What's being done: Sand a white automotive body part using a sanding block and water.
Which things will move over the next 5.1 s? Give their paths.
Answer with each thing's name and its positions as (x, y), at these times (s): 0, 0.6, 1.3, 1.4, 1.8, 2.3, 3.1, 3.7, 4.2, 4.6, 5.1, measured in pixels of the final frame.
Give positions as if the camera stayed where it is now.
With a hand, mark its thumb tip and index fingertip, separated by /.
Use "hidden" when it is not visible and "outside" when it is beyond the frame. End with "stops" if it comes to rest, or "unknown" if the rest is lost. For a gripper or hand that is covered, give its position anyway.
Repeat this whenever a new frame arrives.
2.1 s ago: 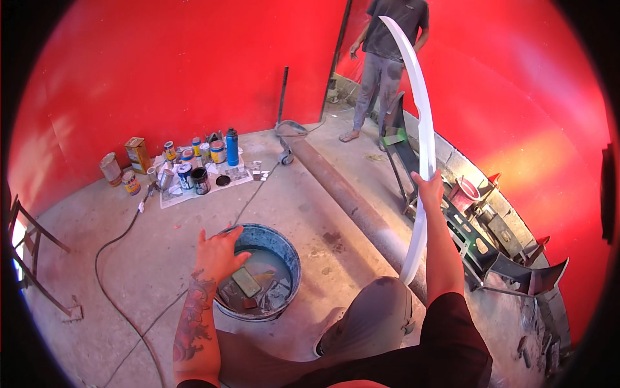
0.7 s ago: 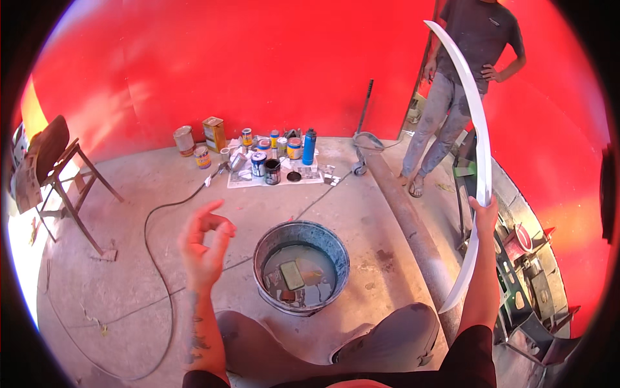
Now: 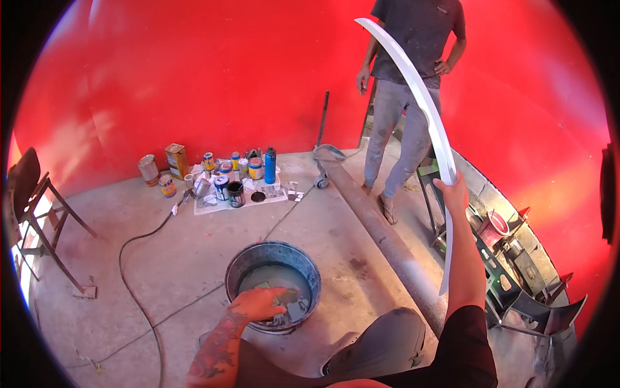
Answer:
matte white curved car spoiler: (441, 144) (442, 137) (428, 137) (427, 137) (423, 135) (434, 127) (526, 106) hidden hidden hidden hidden
left hand: (287, 311)/(285, 290) (285, 314)/(281, 292) (299, 310)/(297, 288) (298, 310)/(295, 288) unknown
right hand: (436, 181)/(451, 171) (436, 179)/(453, 169) (423, 172)/(439, 165) (422, 172)/(438, 165) (415, 166)/(431, 161) (421, 169)/(441, 160) (317, 298)/(310, 277) (337, 292)/(331, 275) (334, 295)/(327, 278) (336, 296)/(331, 278) (337, 295)/(333, 278)

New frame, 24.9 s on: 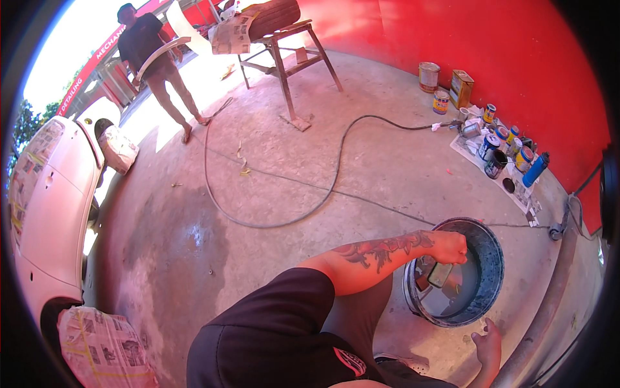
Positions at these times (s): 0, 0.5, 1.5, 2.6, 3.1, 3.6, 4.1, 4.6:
glossy white car spoiler with gray patch: (158, 52) (158, 52) (158, 52) (409, 167) (416, 217) (470, 220) (547, 189) (513, 152)
left hand: (462, 261)/(450, 262) (463, 267)/(474, 237) (322, 121)/(311, 106) (387, 136)/(387, 106) (464, 263)/(474, 220) (494, 257)/(498, 231) (503, 141)/(505, 128) (528, 29)/(525, 38)

